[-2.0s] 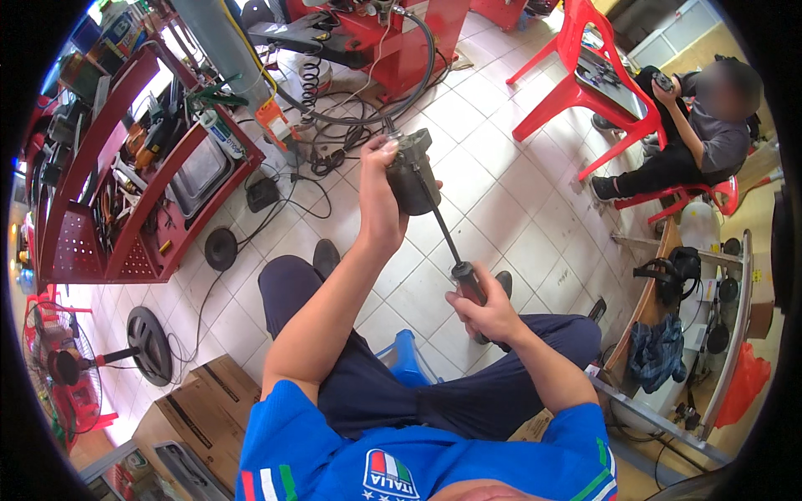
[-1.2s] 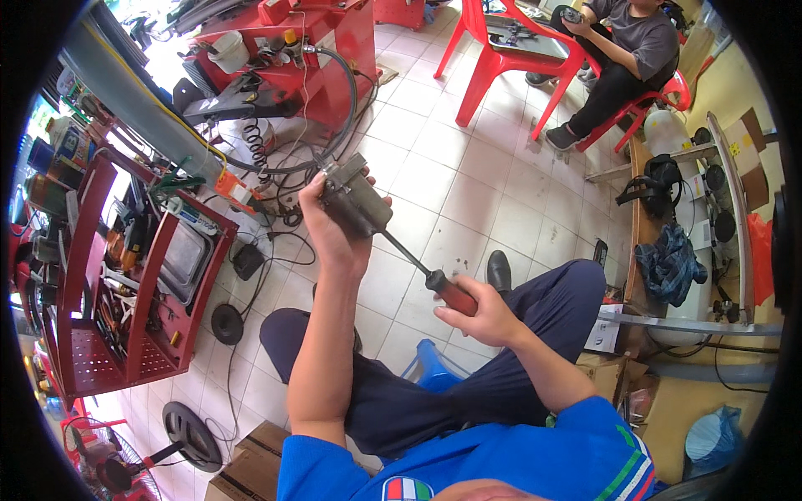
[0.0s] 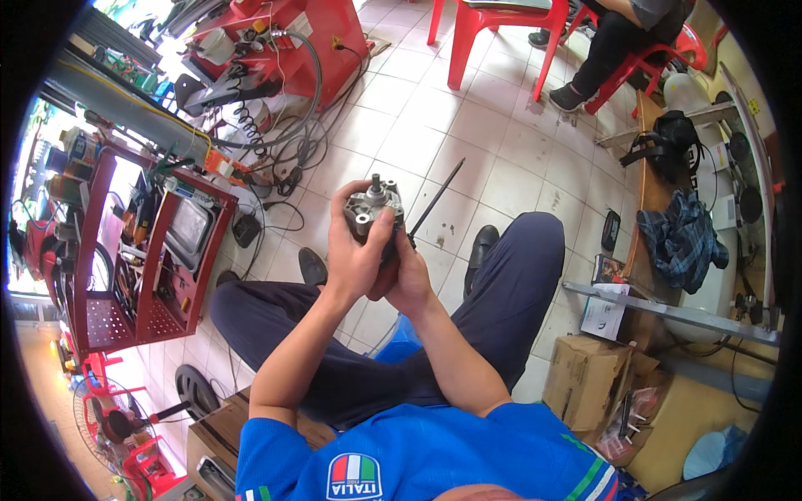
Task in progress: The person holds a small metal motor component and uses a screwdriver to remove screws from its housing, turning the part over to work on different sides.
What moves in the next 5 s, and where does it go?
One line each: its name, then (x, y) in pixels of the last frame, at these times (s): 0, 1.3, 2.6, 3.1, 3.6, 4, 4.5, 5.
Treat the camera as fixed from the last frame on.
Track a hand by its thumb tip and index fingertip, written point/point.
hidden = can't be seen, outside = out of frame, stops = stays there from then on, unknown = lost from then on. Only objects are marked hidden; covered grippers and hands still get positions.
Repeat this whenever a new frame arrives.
small metal starter motor: (376, 215) (402, 226) (412, 222) (421, 226) (418, 222) stops
red-handled screwdriver: (419, 225) (433, 228) (443, 226) stops
left hand: (389, 213)/(368, 186) (379, 240)/(368, 225) (384, 237)/(369, 219) (377, 242)/(362, 218) (379, 238)/(361, 213) (379, 241)/(354, 211) (379, 240)/(352, 209) (385, 245)/(352, 208)
right hand: (405, 227)/(372, 224) (429, 234)/(381, 237) (439, 233)/(390, 233) (445, 228)/(394, 227) (443, 225)/(392, 223) (441, 225)/(393, 220) (442, 224)/(391, 224) (440, 224)/(392, 217)

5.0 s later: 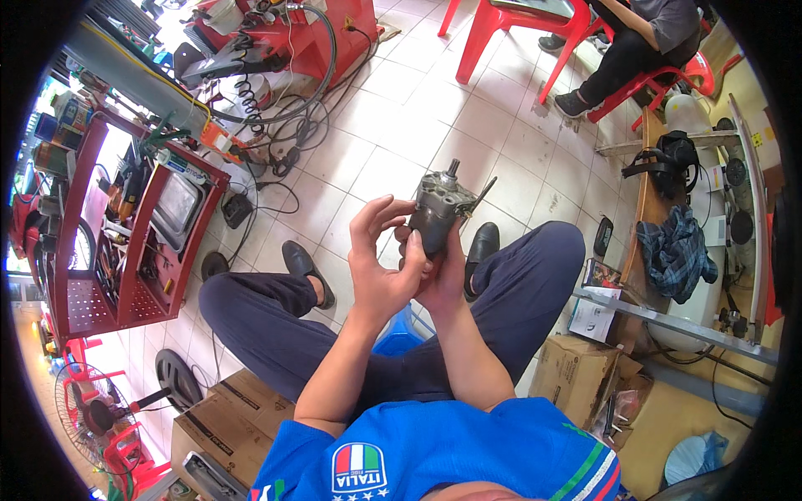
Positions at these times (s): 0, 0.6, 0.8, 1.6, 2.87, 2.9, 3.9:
small metal starter motor: (439, 210) (437, 210) (438, 209) (436, 210) (437, 206) (437, 206) (460, 231)
red-handled screwdriver: (466, 215) (466, 215) (465, 216) (464, 220) (463, 229) (463, 229) (447, 235)
left hand: (408, 235)/(380, 194) (412, 236)/(381, 195) (411, 238)/(381, 198) (415, 238)/(385, 196) (416, 231)/(385, 193) (416, 231)/(385, 194) (417, 241)/(406, 197)
right hand: (461, 217)/(413, 206) (464, 217)/(411, 209) (464, 216)/(408, 212) (464, 217)/(409, 211) (465, 213)/(419, 208) (464, 214)/(417, 208) (470, 241)/(421, 227)

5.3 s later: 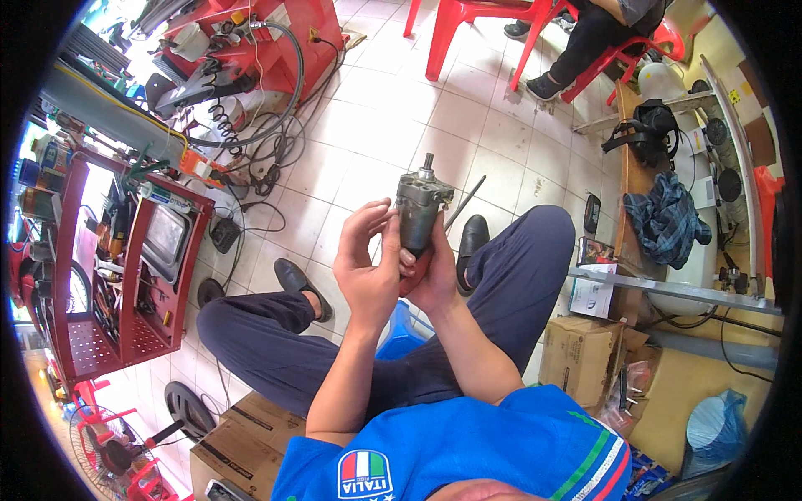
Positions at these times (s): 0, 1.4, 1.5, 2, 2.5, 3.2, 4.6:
left hand: (391, 225)/(379, 206) (389, 218)/(370, 199) (389, 217)/(370, 198) (388, 216)/(366, 197) (392, 219)/(368, 201) (416, 228)/(405, 222) (414, 228)/(392, 218)
right hand: (444, 213)/(397, 213) (440, 216)/(394, 214) (440, 216)/(393, 213) (438, 217)/(393, 215) (442, 217)/(393, 218) (428, 222)/(417, 211) (420, 224)/(415, 210)

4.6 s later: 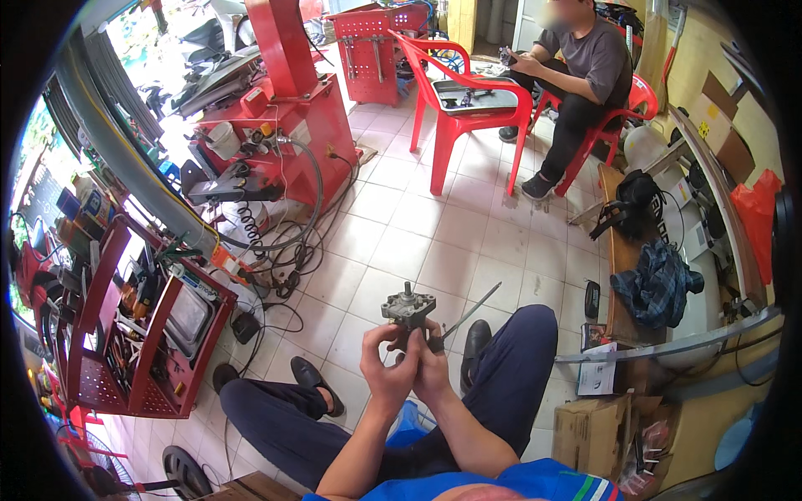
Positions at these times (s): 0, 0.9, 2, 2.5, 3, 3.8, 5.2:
small metal starter motor: (409, 318) (408, 318) (408, 316) (391, 322) (386, 330) (399, 314) (398, 313)
red-handled screwdriver: (446, 334) (446, 336) (445, 336) (441, 337) (428, 338) (435, 336) (435, 336)
left hand: (413, 334)/(394, 326) (412, 335)/(390, 328) (409, 336)/(369, 314) (405, 332)/(367, 303) (395, 342)/(353, 295) (388, 331)/(360, 318) (385, 331)/(360, 320)
right hand: (419, 331)/(415, 319) (417, 332)/(416, 318) (415, 332)/(419, 317) (411, 336)/(410, 320) (425, 328)/(386, 336) (412, 335)/(409, 322) (410, 339)/(407, 325)

